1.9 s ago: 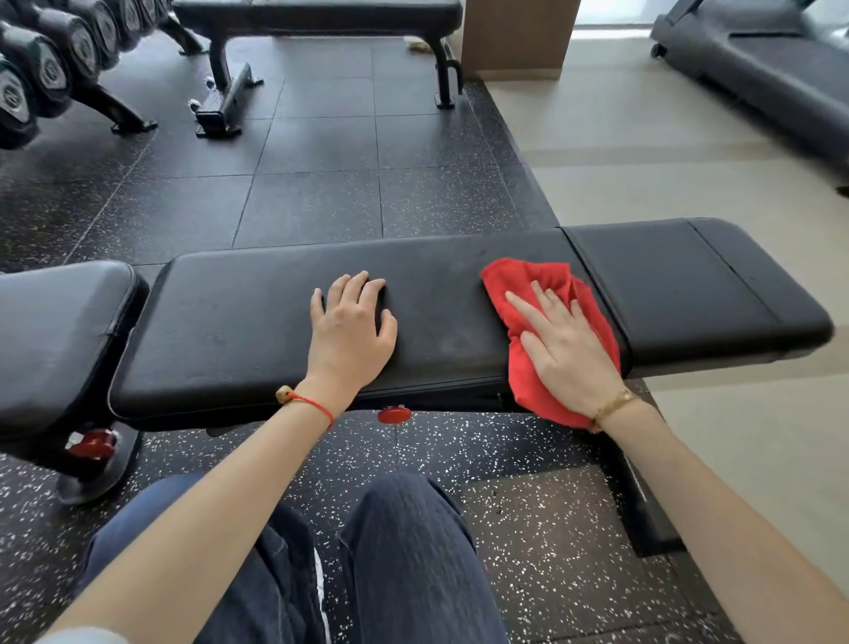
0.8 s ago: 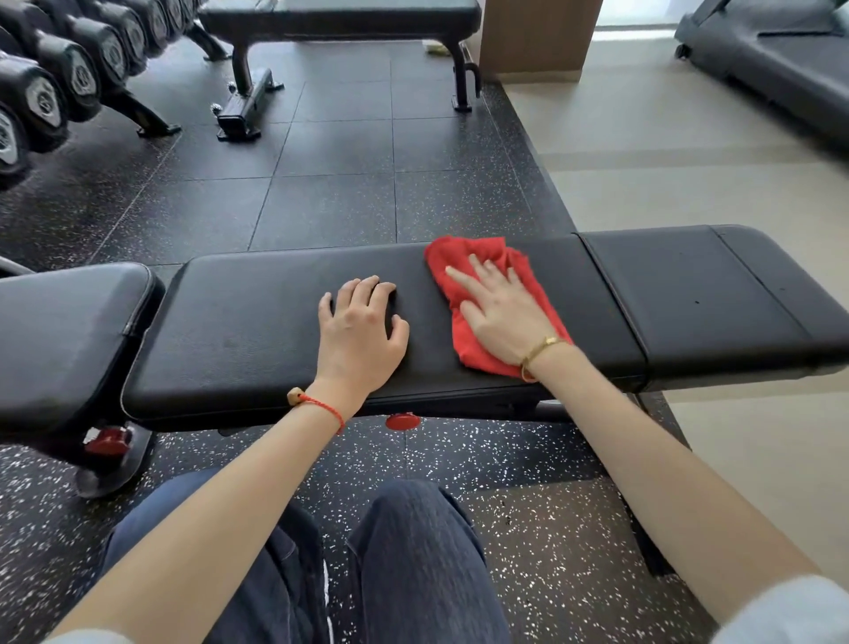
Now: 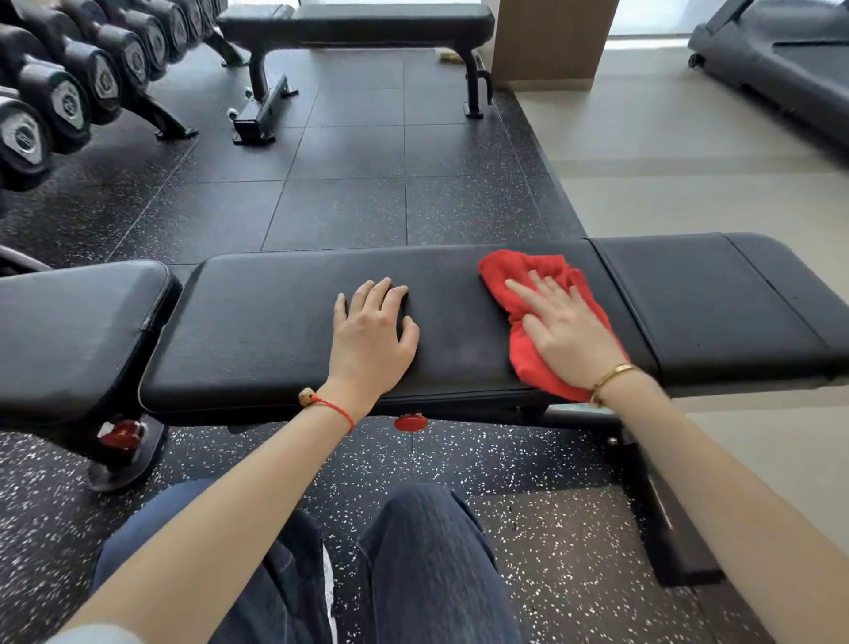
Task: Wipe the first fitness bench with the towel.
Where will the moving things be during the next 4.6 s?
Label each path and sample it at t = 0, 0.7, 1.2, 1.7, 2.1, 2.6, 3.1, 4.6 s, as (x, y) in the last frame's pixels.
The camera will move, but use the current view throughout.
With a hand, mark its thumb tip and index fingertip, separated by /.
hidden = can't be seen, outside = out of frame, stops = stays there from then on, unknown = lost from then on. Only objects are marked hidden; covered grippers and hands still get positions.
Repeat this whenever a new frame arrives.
red towel: (547, 321) (530, 297) (494, 327) (460, 323) (535, 303) (544, 319) (600, 283) (683, 323)
left hand: (404, 320)/(399, 288) (362, 323)/(361, 304) (347, 326)/(350, 306) (348, 325)/(350, 308) (353, 327)/(349, 306) (477, 319)/(470, 295) (511, 321)/(501, 299) (532, 314)/(517, 290)
right hand: (530, 315)/(514, 278) (508, 289)/(496, 256) (474, 323)/(455, 285) (433, 325)/(419, 286) (511, 296)/(509, 262) (519, 314)/(520, 273) (586, 277)/(573, 244) (662, 321)/(642, 279)

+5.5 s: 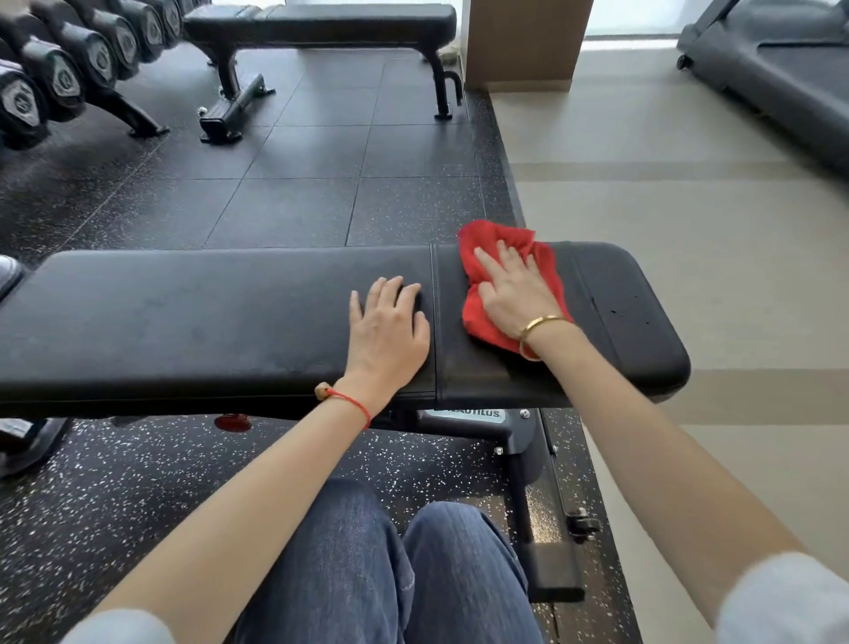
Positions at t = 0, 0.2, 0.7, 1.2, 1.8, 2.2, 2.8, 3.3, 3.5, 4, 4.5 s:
red towel: (511, 285) (517, 331) (507, 327) (501, 308) (494, 307) (552, 290) (560, 290) (537, 315) (522, 272) (524, 267) (595, 327)
right hand: (487, 280)/(484, 243) (496, 330)/(482, 287) (486, 325)/(471, 282) (478, 304)/(467, 265) (472, 303)/(460, 265) (528, 284)/(521, 250) (532, 282)/(528, 249) (514, 311)/(502, 273) (495, 265)/(490, 234) (496, 259)/(490, 232) (575, 320)/(566, 282)

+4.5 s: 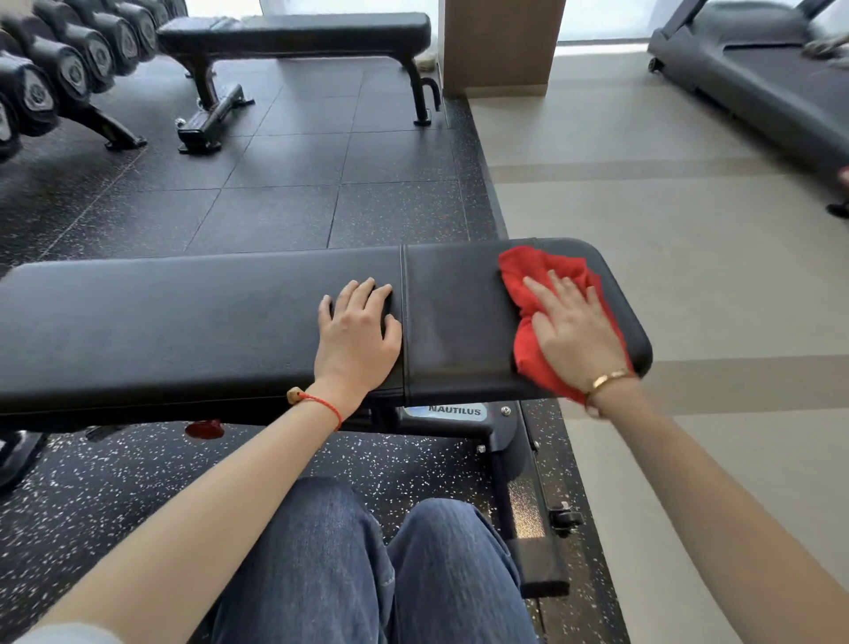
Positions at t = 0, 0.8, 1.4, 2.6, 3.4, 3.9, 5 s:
red towel: (561, 319) (545, 258) (577, 312) (481, 288) (571, 282) (593, 306) (471, 309)
right hand: (541, 312)/(532, 276) (524, 247)/(518, 232) (548, 305)/(541, 265) (456, 285)/(445, 250) (552, 277)/(544, 243) (570, 299)/(561, 259) (444, 307)/(433, 268)

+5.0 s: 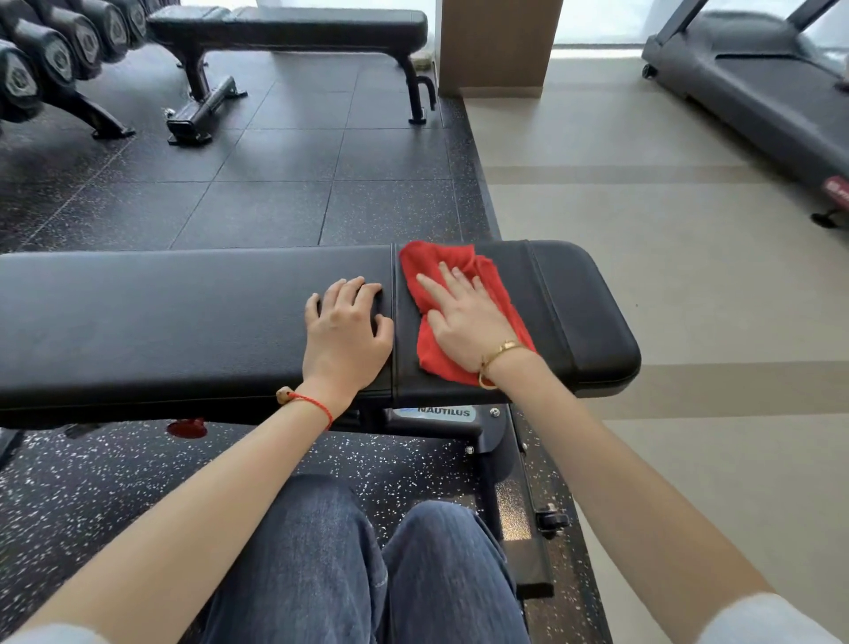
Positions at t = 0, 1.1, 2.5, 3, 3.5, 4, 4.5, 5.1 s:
red towel: (462, 311) (526, 280) (354, 336) (343, 341) (375, 309) (471, 282) (497, 300) (437, 328)
left hand: (377, 318)/(375, 289) (378, 316)/(374, 289) (253, 319)/(253, 294) (249, 317)/(252, 293) (257, 315)/(254, 292) (258, 317)/(252, 291) (268, 320)/(263, 297) (323, 322)/(316, 296)
right hand: (434, 308)/(424, 269) (498, 275)/(491, 243) (321, 339)/(297, 301) (310, 344)/(290, 302) (346, 309)/(330, 271) (445, 276)/(443, 242) (478, 293)/(472, 255) (434, 289)/(451, 248)

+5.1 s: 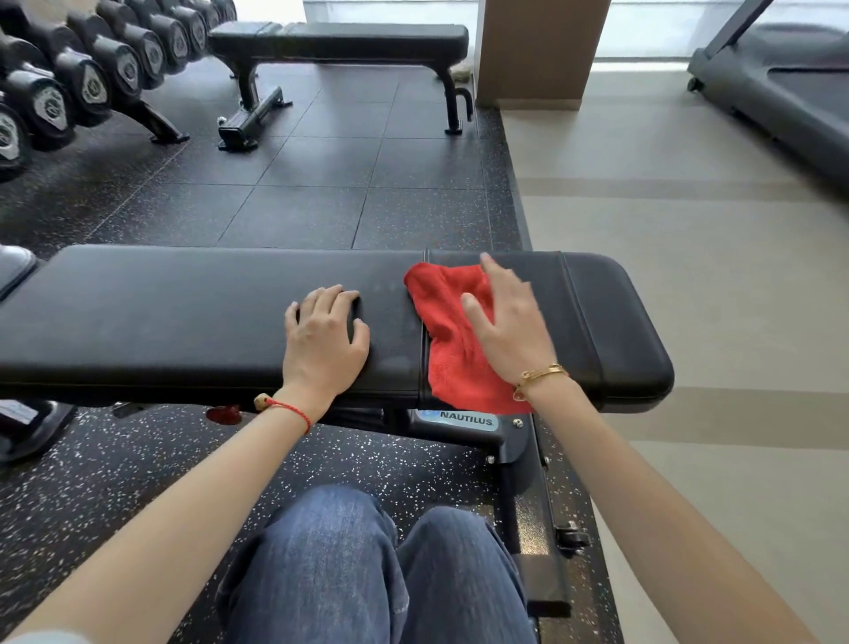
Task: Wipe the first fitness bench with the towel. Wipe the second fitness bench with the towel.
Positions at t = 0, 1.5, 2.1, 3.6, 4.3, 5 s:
red towel: (467, 335) (436, 264) hidden outside outside outside
left hand: (357, 322)/(352, 297) (293, 243)/(309, 222) unknown
right hand: (466, 295)/(485, 256) (454, 235)/(456, 205) unknown

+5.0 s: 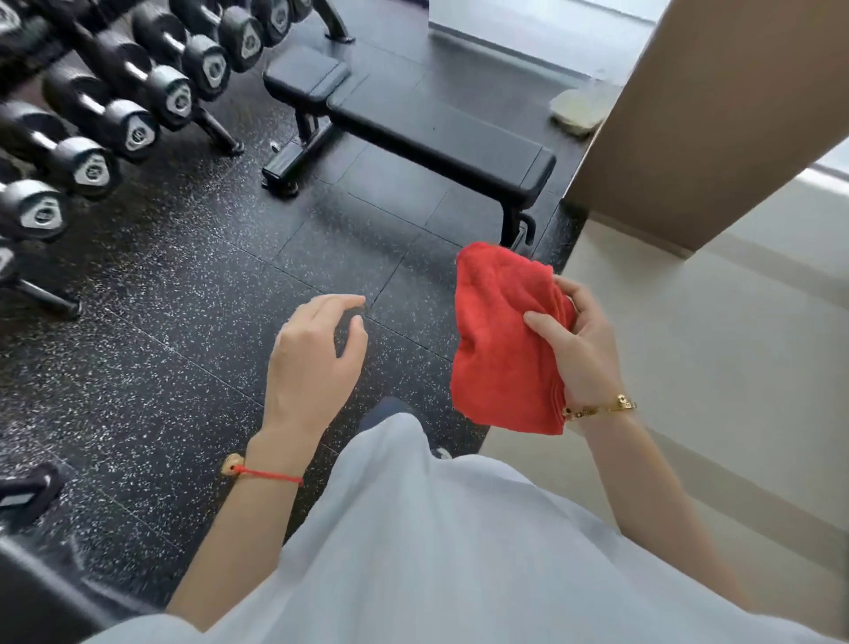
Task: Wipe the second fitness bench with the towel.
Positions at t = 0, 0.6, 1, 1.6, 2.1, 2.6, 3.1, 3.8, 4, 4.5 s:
red towel: (509, 340) (443, 99) (457, 51) (529, 28) (509, 101) (494, 143) (497, 150) (488, 160) (515, 157) (535, 165)
left hand: (353, 319)/(360, 301) (331, 54)/(338, 46) outside outside (465, 78)/(472, 76) (459, 136)/(466, 130) (458, 141)/(463, 136) stops
right hand: (523, 316)/(536, 283) (454, 78)/(467, 52) (469, 31)/(486, 20) (541, 13)/(554, 4) (516, 93)/(525, 84) (499, 139)/(511, 123) (482, 145)/(492, 130) (478, 158)/(482, 143) (504, 152)/(512, 139) (527, 159)/(536, 148)

